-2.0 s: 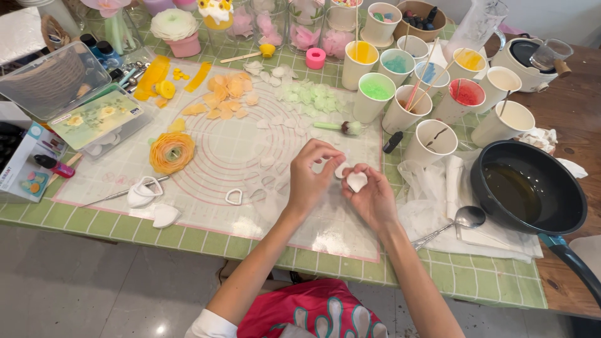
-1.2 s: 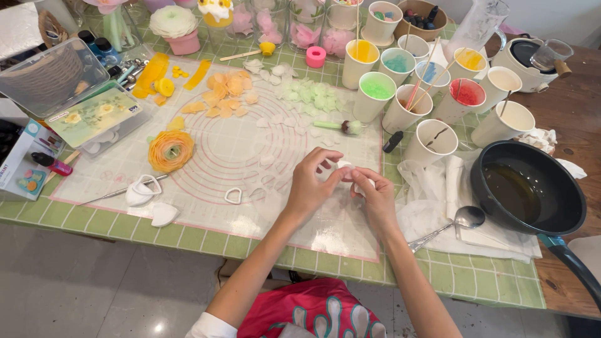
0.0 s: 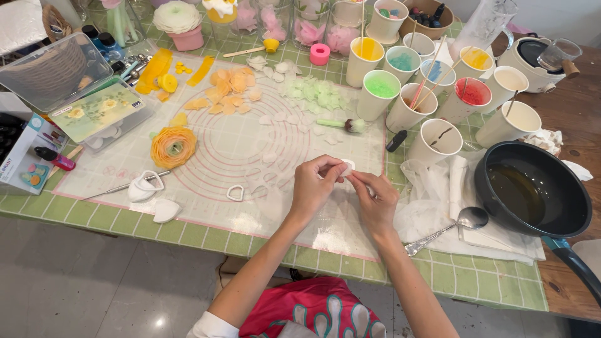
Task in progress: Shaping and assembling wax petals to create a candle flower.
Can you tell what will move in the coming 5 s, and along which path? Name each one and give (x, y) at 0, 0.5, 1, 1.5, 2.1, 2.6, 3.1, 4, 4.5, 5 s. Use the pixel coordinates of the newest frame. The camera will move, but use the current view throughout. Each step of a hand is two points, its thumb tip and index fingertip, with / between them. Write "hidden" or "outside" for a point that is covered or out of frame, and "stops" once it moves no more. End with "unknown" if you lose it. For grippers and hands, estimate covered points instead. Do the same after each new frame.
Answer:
white petal-shaped outline cutter: (235, 193) (235, 193) (235, 193) (235, 193) (235, 193) (246, 198) (278, 201) stops
white petal veiner mold half: (370, 191) (376, 192) (371, 191) (369, 191) (371, 191) (348, 193) (313, 200) hidden hidden (310, 200)
thin white wax petal: (347, 172) (352, 169) (349, 171) (262, 131) (249, 136) (238, 140) stops
left hand: (344, 165)/(346, 166) (349, 170)/(347, 175) (350, 166)/(347, 166) (265, 129)/(261, 129) (236, 146)/(230, 139) (248, 207)/(242, 190) (281, 209)/(281, 192) (281, 205)/(278, 197) (278, 204)/(279, 194) (287, 209)/(277, 190)
right hand: (352, 179)/(354, 171) (357, 177)/(361, 171) (353, 179)/(355, 172) (353, 180)/(354, 168) (353, 178)/(352, 172) (328, 190)/(324, 183) (293, 208)/(289, 191) (288, 207)/(288, 199) (287, 207)/(288, 201) (290, 215)/(288, 186)

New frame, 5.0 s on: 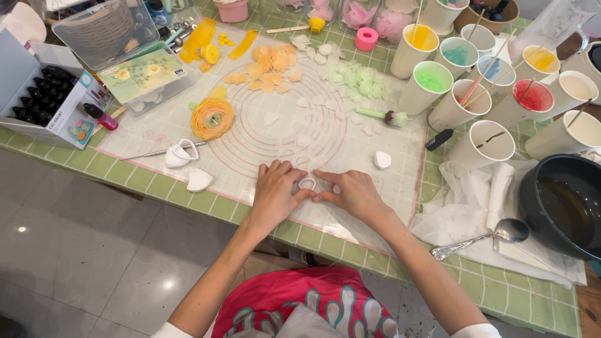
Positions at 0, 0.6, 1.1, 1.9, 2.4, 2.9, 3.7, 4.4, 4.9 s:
white petal-shaped outline cutter: (307, 184) (309, 187) (310, 188) (308, 170) (326, 181) (320, 181) (290, 177) (286, 180) (282, 182)
white petal veiner mold half: (336, 189) (335, 191) (337, 192) (345, 190) (351, 190) stops
thin white wax petal: hidden hidden hidden (310, 171) (328, 181) (329, 180) (335, 167) (338, 173) (356, 186)
left hand: (312, 194)/(305, 175) (308, 196)/(309, 181) (307, 199)/(311, 182) (308, 170)/(314, 161) (325, 181)/(329, 172) (326, 181)/(328, 174) (290, 169)/(293, 164) (330, 169)/(330, 169) (357, 192)/(349, 189)
right hand: (314, 201)/(316, 172) (314, 204)/(315, 178) (316, 204)/(317, 179) (322, 196)/(322, 163) (330, 193)/(326, 169) (331, 192)/(331, 166) (343, 173)/(336, 181) (361, 176)/(340, 165) (369, 178)/(349, 179)

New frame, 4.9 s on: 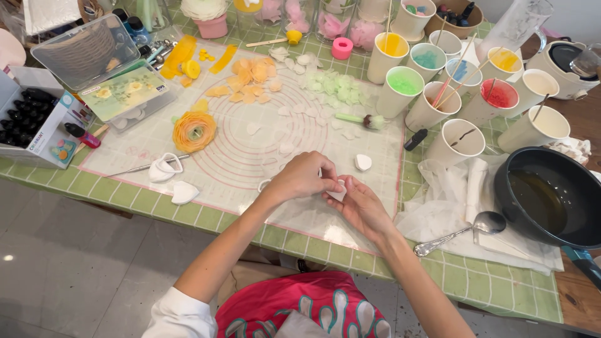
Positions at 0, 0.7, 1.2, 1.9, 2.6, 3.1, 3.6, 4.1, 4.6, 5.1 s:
white petal veiner mold half: (337, 192) (344, 187) (366, 179) (374, 154) (372, 153) (373, 169) (370, 168) (362, 164) (351, 156) (358, 163)
white petal veiner mold half: (362, 162) (362, 162) (362, 162) (364, 147) (365, 156) (375, 159) (370, 162) (362, 158) (346, 152) (351, 165)
thin white wax petal: (339, 187) (345, 184) (366, 177) (375, 153) hidden hidden hidden hidden hidden hidden
left hand: (340, 192)/(332, 190) (341, 182)/(333, 174) (351, 160)/(350, 157) (371, 158)/(361, 136) (368, 166)/(362, 145) (374, 179)/(372, 144) (371, 168)/(370, 155) (361, 158)/(361, 153) (346, 149)/(342, 133) (349, 157)/(350, 156)
right hand: (350, 178)/(332, 180) (347, 186)/(337, 174) (376, 181)/(365, 168) (383, 160)/(374, 143) (375, 162)/(371, 144) (371, 176)/(381, 150) (368, 173)/(374, 157) (360, 168)/(364, 152) (366, 158)/(351, 142) (365, 162)/(355, 152)

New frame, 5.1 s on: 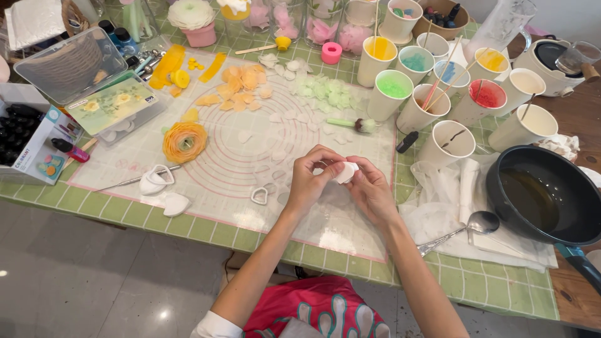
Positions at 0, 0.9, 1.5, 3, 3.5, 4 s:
white petal veiner mold half: (350, 170) (362, 162) (356, 172) (353, 193) (354, 192) (359, 187)
thin white wax petal: hidden (362, 161) (353, 171) (341, 174) (341, 176) (333, 172)
left hand: (341, 165)/(342, 164) (337, 159)/(338, 154) (350, 180)/(345, 174) (341, 183)/(338, 178) (337, 171)/(335, 162) (330, 164)/(331, 165)
right hand: (358, 169)/(347, 159) (368, 170)/(359, 149) (355, 180)/(349, 165) (351, 177)/(338, 175) (349, 177)/(340, 175) (340, 183)/(341, 172)

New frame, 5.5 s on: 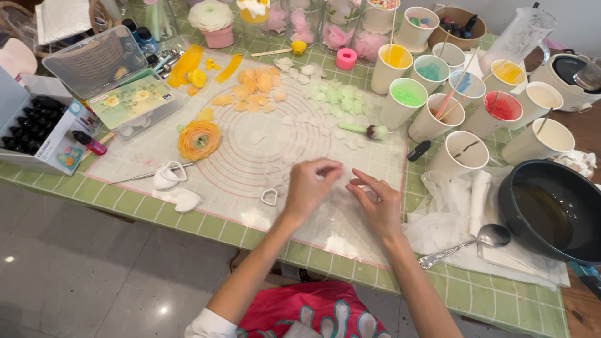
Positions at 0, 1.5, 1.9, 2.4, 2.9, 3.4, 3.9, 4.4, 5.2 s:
white petal-shaped outline cutter: (269, 197) (306, 183) (348, 179) (351, 181) (353, 177) (352, 177) (348, 178) (353, 178) (355, 178)
white petal veiner mold half: hidden (379, 175) (382, 174) (387, 172) (393, 171) stops
thin white wax petal: (342, 174) (271, 122) stops
left hand: (342, 171)/(341, 166) (308, 192)/(305, 173) (348, 186)/(349, 173) (345, 187)/(347, 177) (345, 185)/(347, 177) (348, 182)/(347, 174) (350, 189)/(349, 170) (350, 187)/(352, 173) (348, 185)/(353, 174)
right hand: (350, 189)/(355, 171) (376, 186)/(388, 173) (378, 179)/(382, 164) (355, 190)/(354, 174) (353, 186)/(354, 180) (353, 185)/(357, 179) (353, 202)/(360, 174) stops

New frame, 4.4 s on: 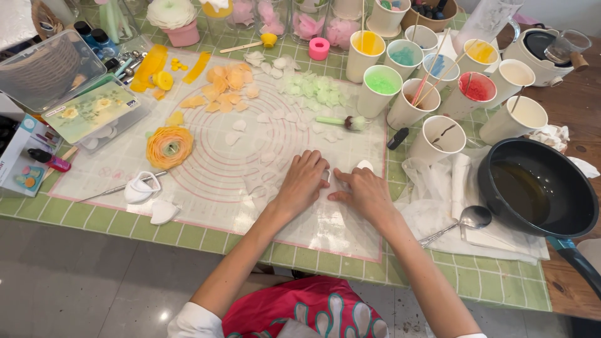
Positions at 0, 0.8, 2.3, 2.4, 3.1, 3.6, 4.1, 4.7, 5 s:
white petal-shaped outline cutter: (326, 176) (328, 176) (327, 173) (328, 175) (321, 172) (313, 163) (318, 172) (303, 174) (303, 175)
left hand: (326, 185)/(326, 171) (323, 182)/(326, 171) (326, 183)/(325, 169) (326, 185)/(326, 172) (322, 176)/(323, 170) (314, 162)/(317, 155) (323, 165)/(320, 159) (299, 172)/(306, 160) (308, 159)/(308, 156)
right hand: (330, 201)/(336, 172) (330, 201)/(336, 172) (329, 198)/(333, 169) (329, 200)/(333, 172) (331, 198)/(334, 172) (327, 181)/(323, 149) (326, 172)/(322, 157) (341, 171)/(335, 166) (342, 170)/(338, 171)

